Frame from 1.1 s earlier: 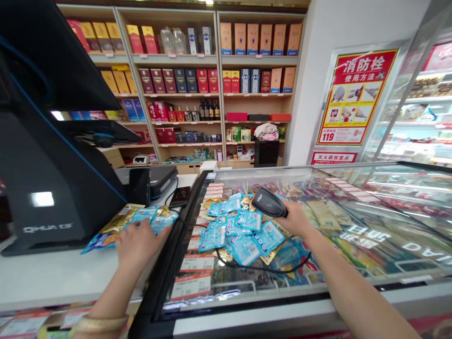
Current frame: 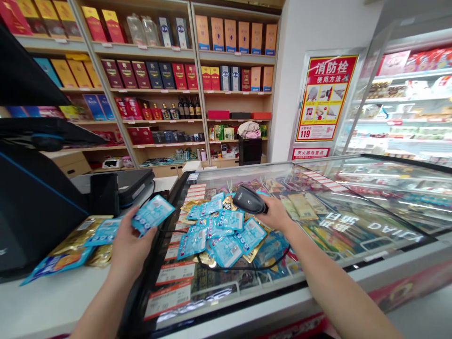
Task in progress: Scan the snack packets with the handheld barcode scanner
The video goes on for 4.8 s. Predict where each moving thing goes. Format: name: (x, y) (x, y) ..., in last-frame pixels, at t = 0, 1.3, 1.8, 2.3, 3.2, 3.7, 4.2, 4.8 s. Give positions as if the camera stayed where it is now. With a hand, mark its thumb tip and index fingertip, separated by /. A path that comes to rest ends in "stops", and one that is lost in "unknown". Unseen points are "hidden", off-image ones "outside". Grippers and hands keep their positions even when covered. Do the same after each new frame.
black handheld barcode scanner: (249, 200) (242, 211) (241, 211) (248, 204) (251, 199) (252, 197) (253, 197) (247, 205)
blue snack packet: (153, 213) (202, 204) (201, 205) (204, 209) (199, 210) stops
blue snack packet: (105, 232) (105, 232) (105, 232) (105, 232) (111, 230) (159, 214) (203, 199) (208, 202)
left hand: (156, 224)/(140, 207) (195, 217)/(191, 192) (194, 217)/(190, 193) (206, 215)/(191, 201) (121, 233)/(98, 236) unknown
right hand: (252, 213)/(251, 206) (252, 221)/(246, 213) (252, 222)/(246, 215) (253, 215)/(251, 208) (257, 211)/(254, 204) (257, 209)/(255, 203) (257, 209)/(255, 203) (254, 216)/(252, 211)

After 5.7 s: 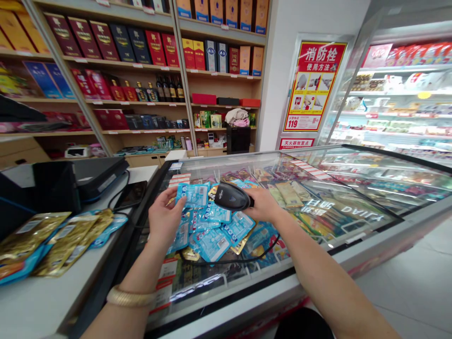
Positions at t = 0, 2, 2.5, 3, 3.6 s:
black handheld barcode scanner: (232, 197) (243, 186) (242, 185) (240, 185) (231, 200)
blue snack packet with orange picture: (20, 264) hidden hidden (170, 196) (183, 197)
right hand: (239, 209)/(237, 202) (248, 198)/(247, 193) (247, 198)/(245, 189) (246, 198)/(244, 191) (240, 211)/(236, 205)

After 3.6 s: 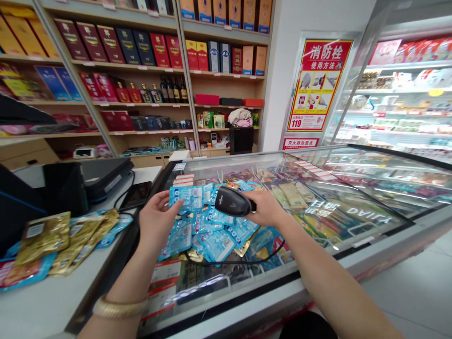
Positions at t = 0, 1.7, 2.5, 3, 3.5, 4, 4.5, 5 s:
black handheld barcode scanner: (234, 202) (249, 184) (250, 183) (249, 186) (245, 186) (239, 193) (238, 194) (244, 187)
blue snack packet with orange picture: (186, 198) (195, 197) (196, 206) (196, 206) (196, 206) hidden hidden hidden
gold snack packet: (44, 235) (44, 235) (44, 231) (47, 233) (124, 189) (196, 191) (198, 193) (202, 196)
left hand: (185, 200)/(174, 193) (193, 203)/(187, 187) (74, 225)/(27, 227) (65, 238)/(18, 251) (130, 203)/(117, 206) (197, 205)/(188, 206) (197, 206)/(189, 207) (198, 206)/(194, 200)
right hand: (243, 213)/(239, 206) (253, 197)/(251, 191) (255, 196)/(254, 189) (253, 198)/(252, 194) (249, 199)/(248, 195) (245, 208)/(239, 199) (244, 208)/(239, 202) (248, 201)/(245, 195)

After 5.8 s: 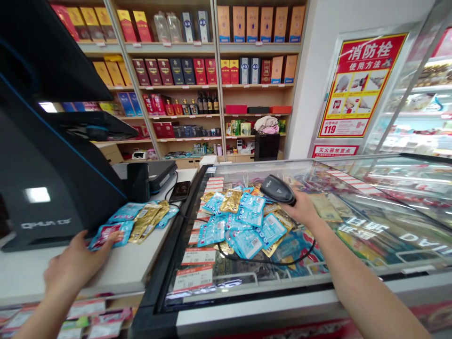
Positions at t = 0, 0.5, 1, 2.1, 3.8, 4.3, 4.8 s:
black handheld barcode scanner: (278, 190) (277, 189) (273, 190) (258, 204) (279, 186) (275, 189) (273, 189)
blue snack packet with red picture: (112, 234) (157, 212) (207, 187) (218, 194) (232, 196) stops
blue snack packet: (127, 213) (127, 213) (127, 213) (127, 213) (127, 213) (130, 210) (106, 211)
right hand: (279, 202)/(279, 199) (280, 201)/(279, 198) (276, 203)/(275, 198) (266, 219)/(260, 213) (280, 198)/(281, 195) (278, 201)/(276, 197) (277, 202)/(276, 198)

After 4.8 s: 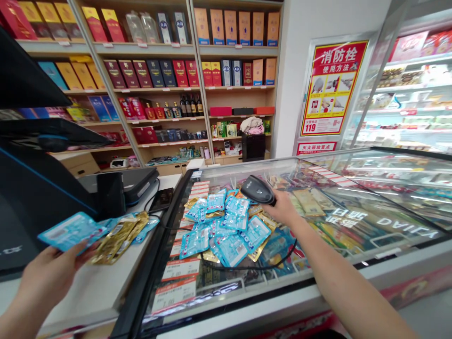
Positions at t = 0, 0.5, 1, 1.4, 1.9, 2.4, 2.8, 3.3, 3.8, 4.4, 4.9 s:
black handheld barcode scanner: (258, 190) (254, 196) (248, 204) (246, 206) (247, 203) (253, 197) (256, 195) (255, 197) (252, 199) (246, 204) (247, 203)
blue snack packet: (71, 232) (199, 191) (213, 198) (213, 198) (212, 198) (222, 198) (221, 206) stops
gold snack packet: (113, 239) (113, 239) (113, 239) (113, 239) (113, 239) (113, 239) (113, 239) (122, 234) (158, 218) (201, 200) (203, 203)
left hand: (89, 237)/(82, 241) (210, 199)/(208, 198) (221, 207)/(221, 211) (221, 207)/(221, 213) (221, 207)/(221, 213) (222, 205)/(217, 200) (189, 206)/(182, 196) (122, 241)/(96, 237) unknown
right hand: (262, 204)/(261, 199) (258, 210)/(255, 203) (256, 218)/(251, 212) (254, 219)/(251, 214) (255, 218)/(252, 213) (257, 211)/(254, 204) (261, 209)/(258, 204) (259, 210)/(254, 202) (255, 213)/(251, 205) (254, 218)/(251, 213) (254, 217)/(250, 211)

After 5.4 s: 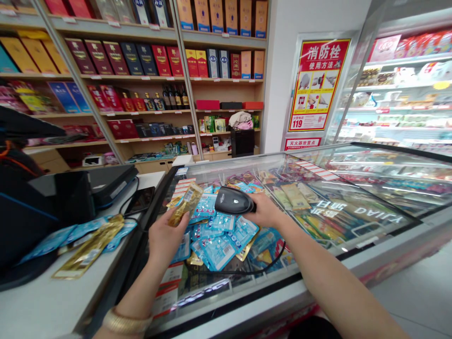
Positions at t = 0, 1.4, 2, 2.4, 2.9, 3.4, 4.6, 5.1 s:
black handheld barcode scanner: (234, 201) (241, 197) (241, 195) (240, 195) (237, 198) (238, 196) (242, 193) (243, 194)
gold snack packet: (185, 204) (193, 212) stops
gold snack packet: (90, 248) (95, 243) (133, 217) (160, 200) (172, 200) (172, 201) (202, 202) (202, 202)
blue snack packet: (48, 244) (48, 244) (48, 244) (48, 244) (48, 244) (48, 244) (68, 235) (35, 261)
left hand: (188, 213)/(183, 207) (100, 253)/(80, 259) unknown

